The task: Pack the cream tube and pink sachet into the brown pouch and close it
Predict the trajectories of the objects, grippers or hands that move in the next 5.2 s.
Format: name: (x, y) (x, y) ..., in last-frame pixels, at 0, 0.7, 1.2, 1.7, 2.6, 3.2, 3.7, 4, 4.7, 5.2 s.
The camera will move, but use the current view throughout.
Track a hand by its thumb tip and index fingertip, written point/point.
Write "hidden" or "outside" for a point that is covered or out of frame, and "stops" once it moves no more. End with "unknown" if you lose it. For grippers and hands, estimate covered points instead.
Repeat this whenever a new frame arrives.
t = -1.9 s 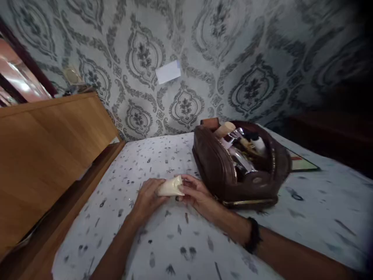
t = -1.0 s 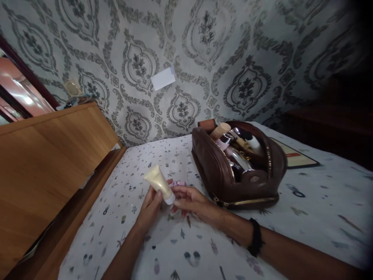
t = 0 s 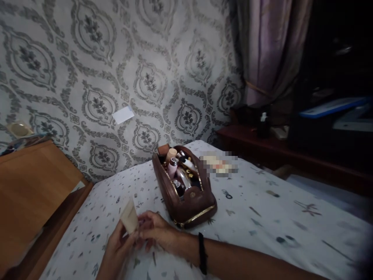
cream tube with white cap: (129, 215) (136, 212) (142, 200) (151, 187) (169, 165) (166, 167) (164, 166) (165, 168) (164, 165) (164, 165)
left hand: (138, 230)/(137, 216) (130, 218)/(126, 207) (137, 188)/(131, 184) unknown
right hand: (136, 237)/(137, 219) (143, 208)/(138, 214) (147, 200)/(139, 212) (149, 196)/(140, 213) (150, 197)/(140, 213) (150, 195)/(141, 213) (149, 196)/(140, 213) (149, 197)/(140, 214) (148, 197)/(141, 209) (145, 202)/(145, 214)

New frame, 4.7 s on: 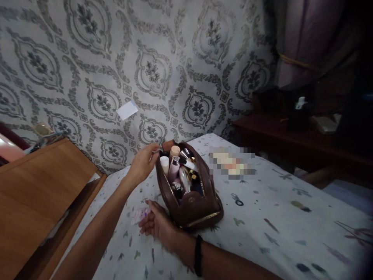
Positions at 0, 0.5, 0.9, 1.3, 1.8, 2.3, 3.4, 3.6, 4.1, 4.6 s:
cream tube with white cap: (165, 165) (165, 165) (165, 165) (165, 165) (165, 169) (165, 168) (169, 174) stops
pink sachet tube: (141, 216) (140, 218) (140, 217) (140, 217) (143, 216) (143, 215) (141, 215) (140, 216) (139, 217) (134, 220)
left hand: (157, 155)/(160, 150) (136, 205)/(142, 200) (142, 223)/(144, 210) (151, 171)/(154, 165) (164, 160)/(166, 160) (164, 167)/(168, 164) (172, 161)/(169, 163) (153, 163)/(155, 163) unknown
right hand: (148, 196)/(143, 206) (146, 201)/(145, 212) (142, 209)/(147, 210) (144, 209)/(147, 209) (147, 208)/(145, 212) (148, 207)/(143, 212) (147, 207)/(147, 208) (147, 206)/(149, 210) (142, 210)/(148, 210) (139, 215)/(148, 212)

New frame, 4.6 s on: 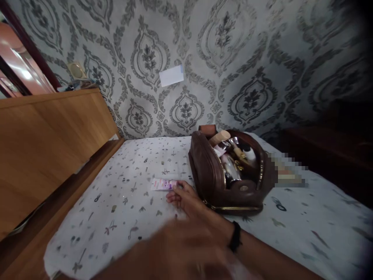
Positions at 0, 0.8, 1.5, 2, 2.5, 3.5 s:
pink sachet tube: (164, 185) (164, 182) (167, 186) (176, 189) (198, 180) (245, 163)
left hand: (178, 224)/(190, 218) (155, 180)/(153, 181) (159, 182)/(158, 182) (166, 184)/(164, 174) unknown
right hand: (170, 183)/(174, 183) (173, 182)/(172, 177) (170, 191)/(171, 186) (170, 195)/(176, 185) (248, 200)/(238, 183) (292, 185)/(282, 167)

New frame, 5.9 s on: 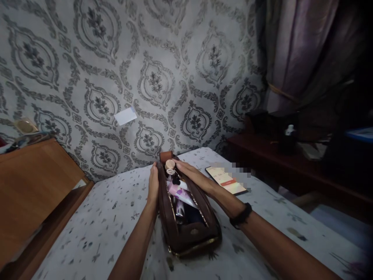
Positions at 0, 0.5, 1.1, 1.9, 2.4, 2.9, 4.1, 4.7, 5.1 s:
right hand: (176, 165)/(169, 160) (172, 167)/(169, 158) (168, 165)/(164, 163) (171, 165)/(167, 161) (172, 165)/(167, 161) (171, 165)/(167, 161) (174, 164)/(172, 159) (174, 169)/(168, 157) (175, 180)/(169, 161)

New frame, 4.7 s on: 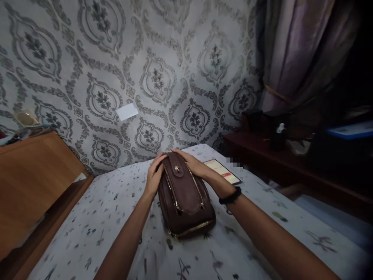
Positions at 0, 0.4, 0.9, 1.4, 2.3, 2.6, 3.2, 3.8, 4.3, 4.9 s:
left hand: (164, 162)/(167, 155) (169, 175)/(170, 164) (187, 203)/(171, 167) (182, 195)/(170, 170) (182, 212)/(190, 197) (187, 214)/(192, 197) (163, 165)/(162, 156) (166, 172)/(162, 157) (180, 205)/(187, 190) (179, 203)/(188, 195)
right hand: (175, 161)/(168, 150) (176, 169)/(170, 153) (186, 207)/(177, 162) (187, 207)/(180, 164) (191, 205)/(181, 165) (195, 205)/(183, 166) (184, 157)/(177, 150) (179, 155)/(174, 148) (199, 187)/(191, 167) (186, 212)/(196, 170)

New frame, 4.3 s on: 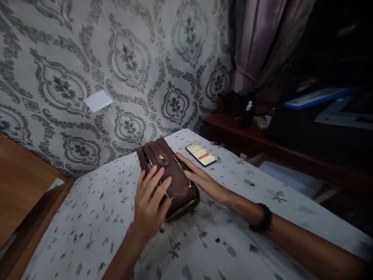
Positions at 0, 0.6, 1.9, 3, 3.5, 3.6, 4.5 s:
left hand: (166, 193)/(171, 177) (164, 191)/(172, 182) (167, 201)/(178, 189) (148, 166)/(142, 154) (138, 144)/(145, 149) unknown
right hand: (182, 172)/(174, 154) (172, 198)/(178, 156) (176, 193)/(179, 156) (164, 142)/(157, 139) (154, 143)/(151, 141) stops

